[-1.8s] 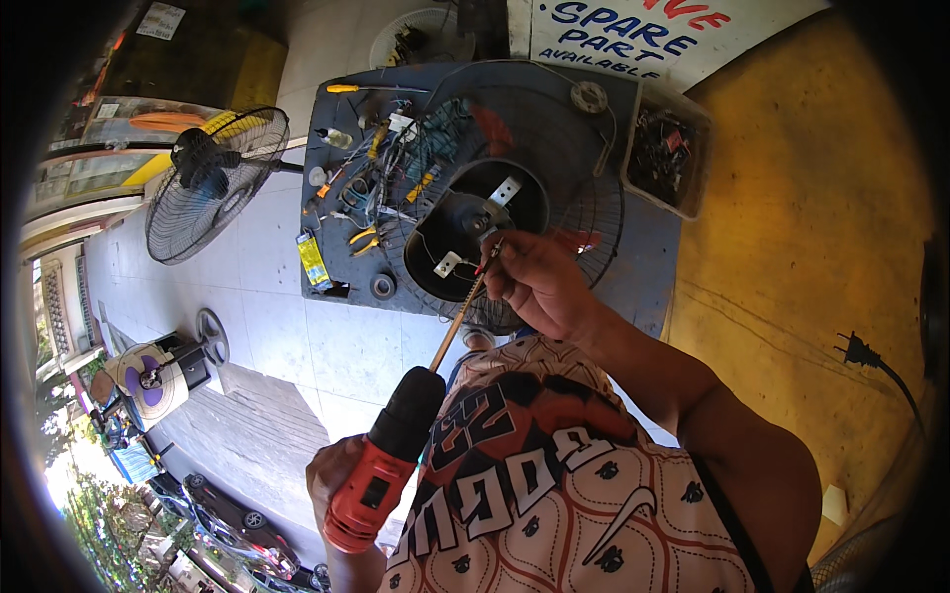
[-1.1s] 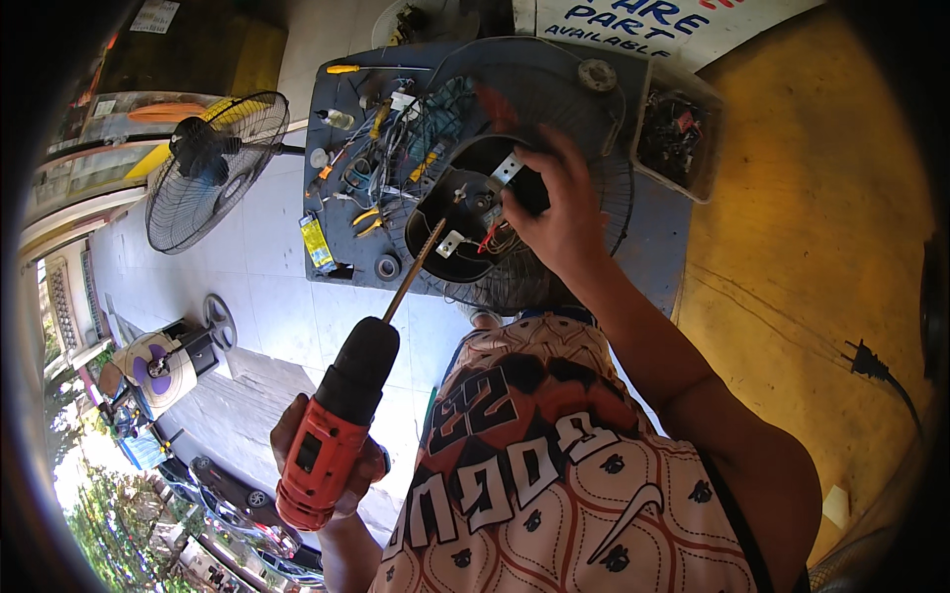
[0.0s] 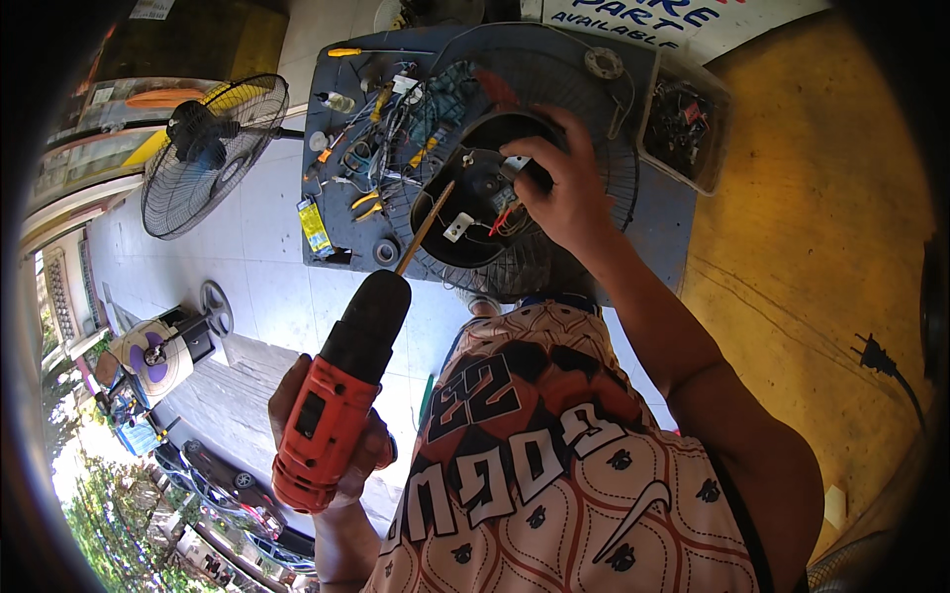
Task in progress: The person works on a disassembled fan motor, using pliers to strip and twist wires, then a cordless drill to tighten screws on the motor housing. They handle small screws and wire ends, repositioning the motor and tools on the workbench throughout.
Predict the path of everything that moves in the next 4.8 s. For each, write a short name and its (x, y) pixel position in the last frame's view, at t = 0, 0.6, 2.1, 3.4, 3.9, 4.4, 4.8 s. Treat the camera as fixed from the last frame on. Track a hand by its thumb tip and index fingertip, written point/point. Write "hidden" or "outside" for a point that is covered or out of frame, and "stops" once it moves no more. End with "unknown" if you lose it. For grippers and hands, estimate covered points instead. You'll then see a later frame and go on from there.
red cordless drill: (338, 400) (345, 395) (357, 387) (372, 347) (273, 371) (333, 244) (347, 197)
left hand: (385, 439)/(299, 356) (391, 434)/(310, 346) (408, 420)/(335, 302) (425, 371)/(368, 274) (322, 409)/(289, 362) (340, 246)/(351, 210) (360, 198)/(369, 161)
right hand: (520, 173)/(509, 147) (520, 169)/(532, 151) (507, 179)/(511, 157) (512, 172)/(520, 150) (521, 177)/(531, 143) (610, 230)/(636, 208) (590, 376)/(601, 367)

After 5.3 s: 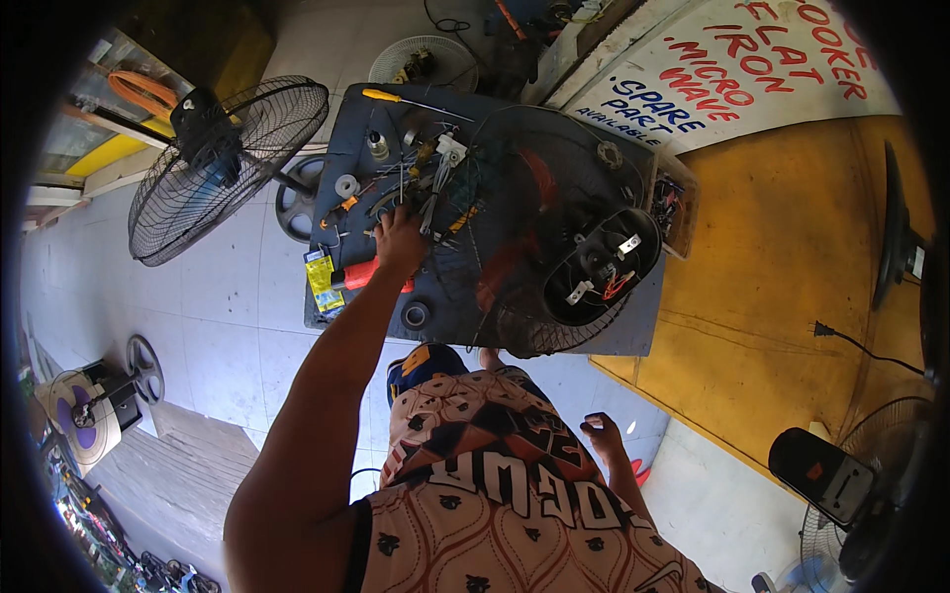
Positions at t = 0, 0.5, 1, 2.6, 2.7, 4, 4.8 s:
grey power cord: (432, 193) (423, 185) (474, 258) (399, 348) (405, 355) (438, 298) (453, 326)
left hand: (418, 237)/(415, 220) (385, 203)/(382, 205) (401, 301)/(411, 297) (348, 309)/(350, 295) (364, 311)/(365, 297) (418, 317)/(422, 310) (424, 229)/(422, 229)
right hand: (580, 425)/(586, 419) (577, 382)/(579, 369) (492, 286)/(489, 247) (537, 302)/(534, 242) (510, 304)/(512, 247) (443, 327)/(442, 314) (519, 385)/(508, 383)

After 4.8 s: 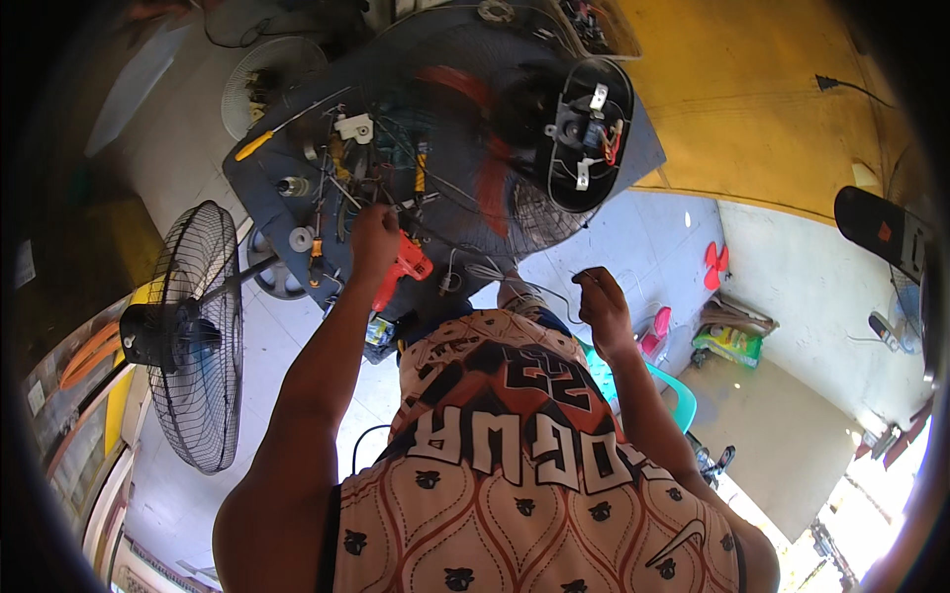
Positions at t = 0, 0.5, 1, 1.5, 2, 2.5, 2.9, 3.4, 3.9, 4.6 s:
grey power cord: (490, 270) (525, 301) (545, 293) (525, 320) (517, 323) (538, 294) (561, 309) (565, 333) (578, 327) (575, 324)
left hand: (394, 210)/(392, 210) (522, 278)/(526, 272) (515, 284)/(511, 268) (493, 303)/(483, 285) (491, 296)/(475, 269) (495, 299)/(490, 291) (523, 326)/(522, 319) (548, 295)/(546, 284) (565, 335)/(574, 323) (559, 327)/(550, 319)
right hand: (583, 280)/(573, 284) (587, 343)/(576, 347) (608, 284)/(597, 294) (607, 315)/(596, 324) (617, 328)/(605, 337) (598, 318)/(583, 320) (615, 266)/(600, 268) (587, 317)/(574, 319) (584, 305)/(570, 303) (578, 333)/(567, 318)

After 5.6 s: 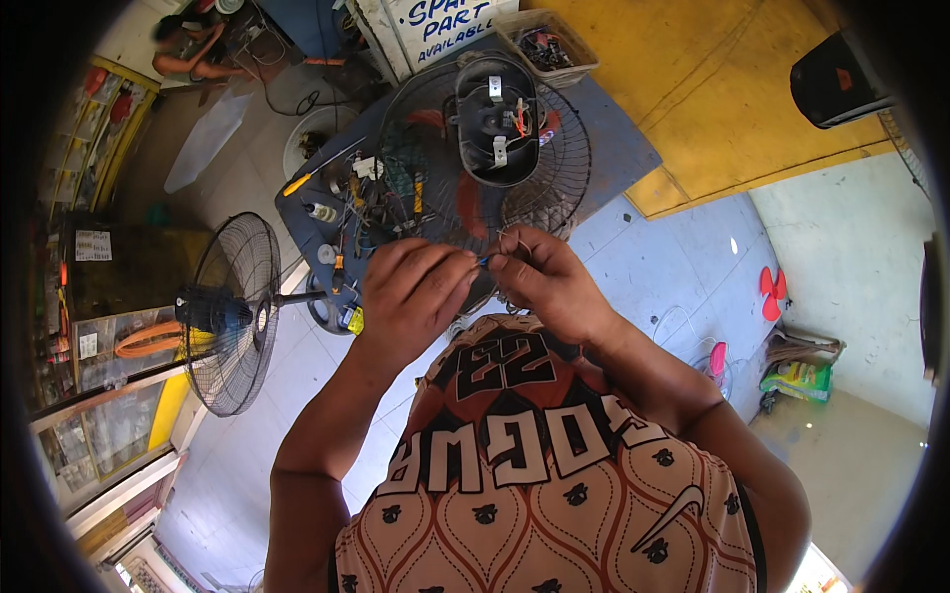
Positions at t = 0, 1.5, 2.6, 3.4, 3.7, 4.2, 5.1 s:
left hand: (468, 272)/(469, 259) (468, 258)/(465, 241) (477, 282)/(474, 266) (470, 269)/(461, 254) (476, 273)/(474, 258) (472, 267)/(470, 256) (486, 262)/(474, 249)
right hand: (494, 262)/(491, 269) (505, 256)/(511, 253) (500, 273)/(510, 264) (502, 264)/(515, 256) (493, 274)/(505, 266) (500, 266)/(510, 257) (504, 254)/(511, 252)

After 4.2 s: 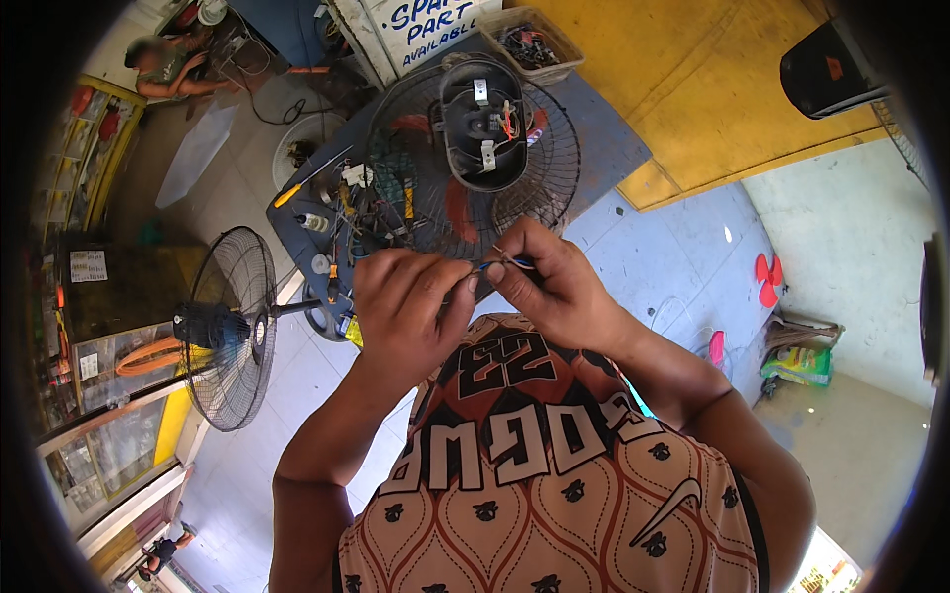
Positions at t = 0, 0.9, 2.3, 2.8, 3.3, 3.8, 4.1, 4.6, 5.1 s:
grey power cord: (484, 267) (476, 273) (459, 254) (464, 259) (463, 245) (466, 250) (459, 252) (469, 252) (480, 257)
left hand: (463, 277)/(461, 268) (477, 273)/(464, 260) (445, 265)/(444, 266) (443, 273)/(452, 263) (449, 265)/(446, 261) (457, 269)/(455, 262) (455, 268)/(449, 246) (458, 272)/(457, 269) (466, 263)/(465, 255)
right hand: (491, 275)/(500, 266) (494, 263)/(502, 261) (477, 276)/(465, 257) (480, 267)/(476, 256) (485, 262)/(481, 249) (483, 274)/(480, 263) (487, 263)/(485, 252) (486, 276)/(481, 263) (487, 265)/(490, 260)

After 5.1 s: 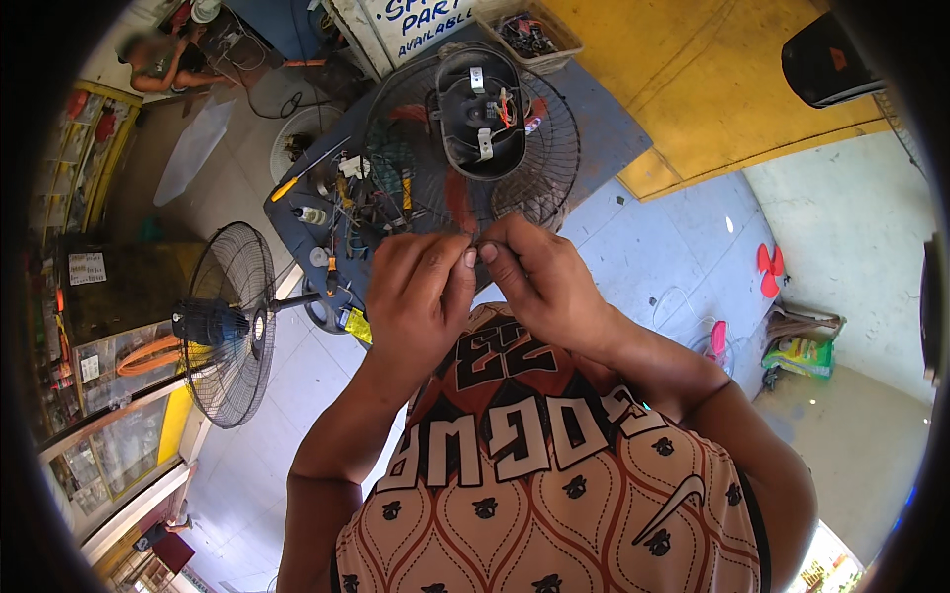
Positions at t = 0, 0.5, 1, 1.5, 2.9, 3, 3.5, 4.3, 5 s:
grey power cord: (478, 246) (472, 250) (469, 242) (461, 250) (432, 259) (443, 259) (448, 244) (486, 263) (436, 169)
roll of black electrical tape: hidden hidden hidden hidden (414, 303) (414, 303) (414, 303) (448, 284) (446, 253)
left hand: (465, 253)/(463, 244) (449, 256)/(453, 247) (456, 270)/(456, 258) (455, 244)/(448, 239) (404, 207)/(406, 199) (413, 207)/(420, 201) (435, 193)/(438, 188) (456, 309)/(444, 293) (440, 290)/(422, 262)
right hand: (485, 254)/(489, 250) (491, 259)/(494, 251) (485, 269)/(484, 256) (468, 256)/(474, 235) (445, 210)/(443, 214) (447, 207)/(461, 219) (462, 203)/(450, 223) (510, 211)/(506, 223) (446, 168)/(433, 189)

